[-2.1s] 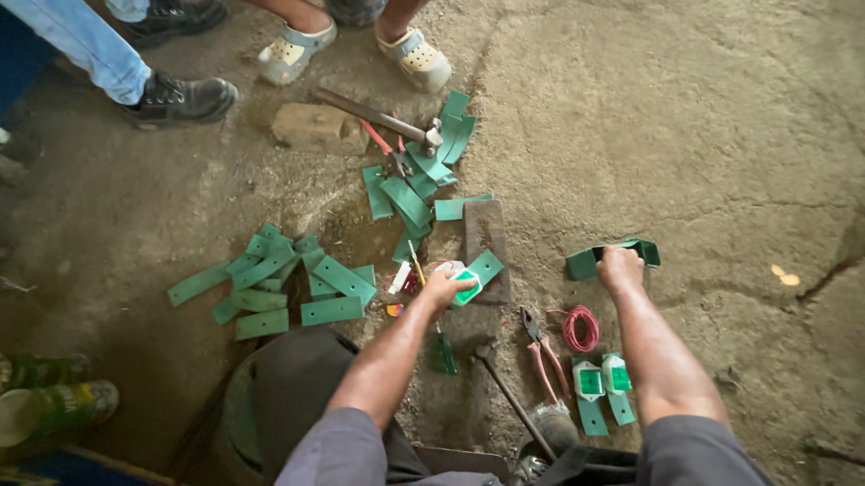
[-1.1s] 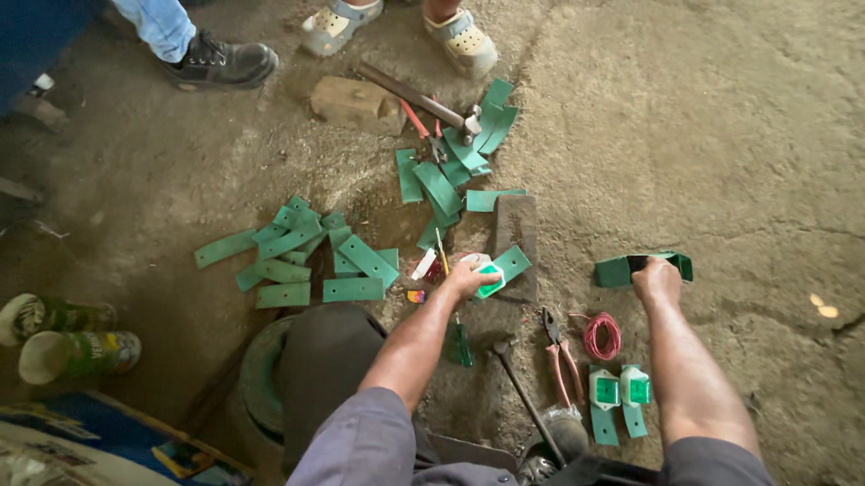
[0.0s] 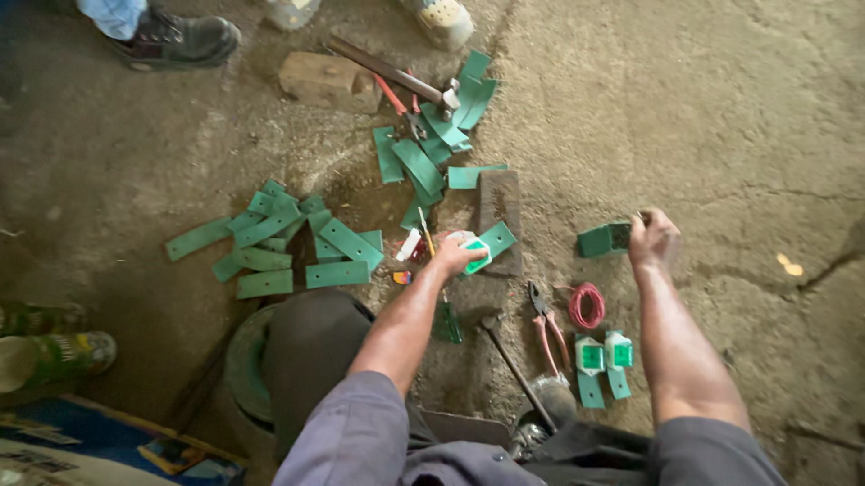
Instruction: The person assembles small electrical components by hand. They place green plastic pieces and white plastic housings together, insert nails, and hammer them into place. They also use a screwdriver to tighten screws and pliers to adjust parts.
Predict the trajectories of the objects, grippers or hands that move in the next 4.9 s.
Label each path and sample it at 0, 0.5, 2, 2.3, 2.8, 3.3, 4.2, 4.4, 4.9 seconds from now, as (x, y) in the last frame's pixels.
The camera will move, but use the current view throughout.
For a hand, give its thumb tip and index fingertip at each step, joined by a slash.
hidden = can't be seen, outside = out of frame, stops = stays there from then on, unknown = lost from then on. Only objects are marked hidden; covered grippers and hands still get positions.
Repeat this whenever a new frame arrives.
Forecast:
right hand: (634, 215)/(642, 212) (503, 240)/(503, 232) (490, 245)/(494, 240) (489, 246)/(493, 241) (501, 247)/(502, 242) (506, 250)/(494, 237) (505, 251)/(502, 235) (504, 250)/(499, 239) (506, 258)/(502, 240)

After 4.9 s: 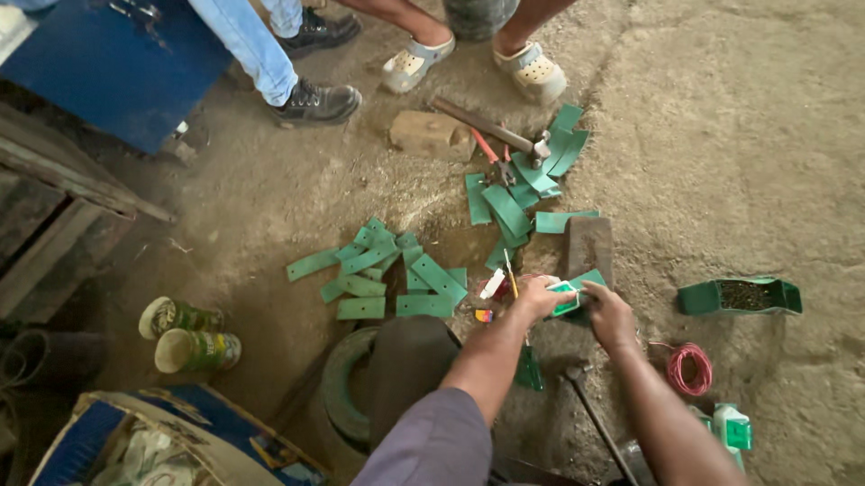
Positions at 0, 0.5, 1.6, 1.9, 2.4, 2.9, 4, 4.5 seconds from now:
white housing with green plastic strip: (572, 293) (581, 286) (571, 288) (579, 282) (560, 277) (567, 285) (581, 308) (589, 290)
small hammer with dark metal handle: (599, 421) (602, 400) (606, 311) (624, 291) (590, 269) (593, 278) (616, 296) (647, 306)
right hand: (593, 303)/(590, 284) (591, 410)/(604, 411) (602, 314)/(611, 298) (618, 307)/(634, 284) (580, 282)/(580, 270) (584, 292)/(576, 272) (611, 292)/(633, 268) (643, 330)/(661, 306)

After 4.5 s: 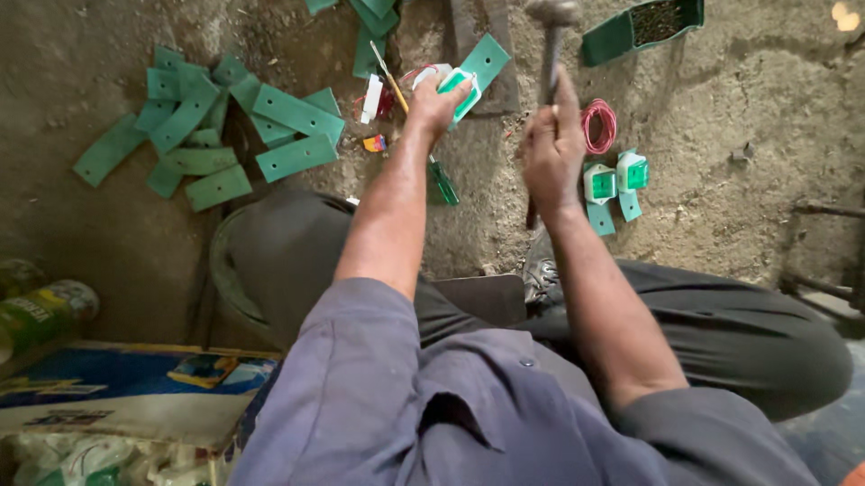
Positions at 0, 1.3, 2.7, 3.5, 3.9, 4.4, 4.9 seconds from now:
white housing with green plastic strip: (470, 80) (466, 80) outside outside outside outside outside
small hammer with dark metal handle: (546, 94) (528, 94) (511, 197) stops
screwdriver with green handle and yellow shaft: (414, 126) (414, 126) (414, 126) (396, 21) outside (525, 16) (525, 27)
left hand: (469, 85)/(461, 81) (464, 85)/(456, 84) (423, 87)/(415, 92) (389, 120)/(357, 98) (456, 89)/(421, 35) (485, 100)/(463, 63) (476, 116)/(464, 81)
right hand: (540, 120)/(556, 81) (519, 114)/(536, 79) outside outside outside outside outside

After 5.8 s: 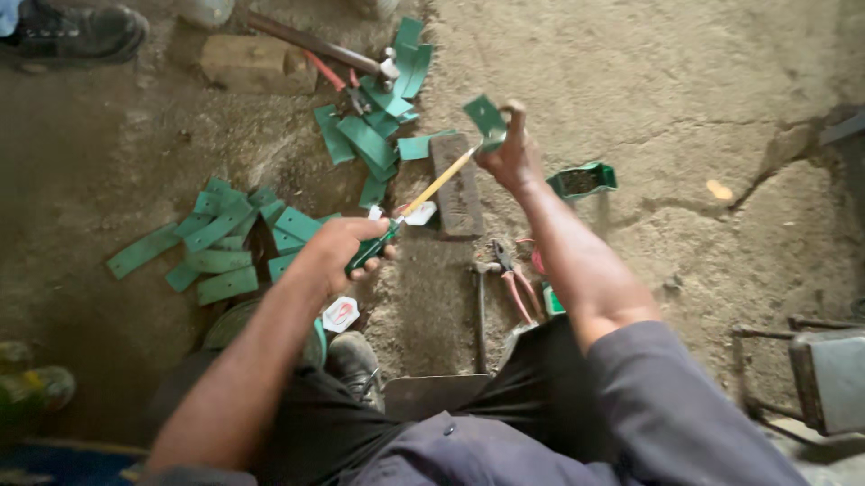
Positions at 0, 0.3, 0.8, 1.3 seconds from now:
white housing with green plastic strip: (488, 126) (451, 165) (445, 172) (443, 176)
screwdriver with green handle and yellow shaft: (412, 207) (396, 233) (396, 237) (388, 221)
left hand: (384, 224)/(389, 235) (373, 246)/(377, 259) (366, 257)/(372, 267) (361, 245)/(352, 245)
right hand: (473, 151)/(507, 109) (448, 191)/(461, 159) (445, 198)/(460, 169) (447, 202)/(459, 174)

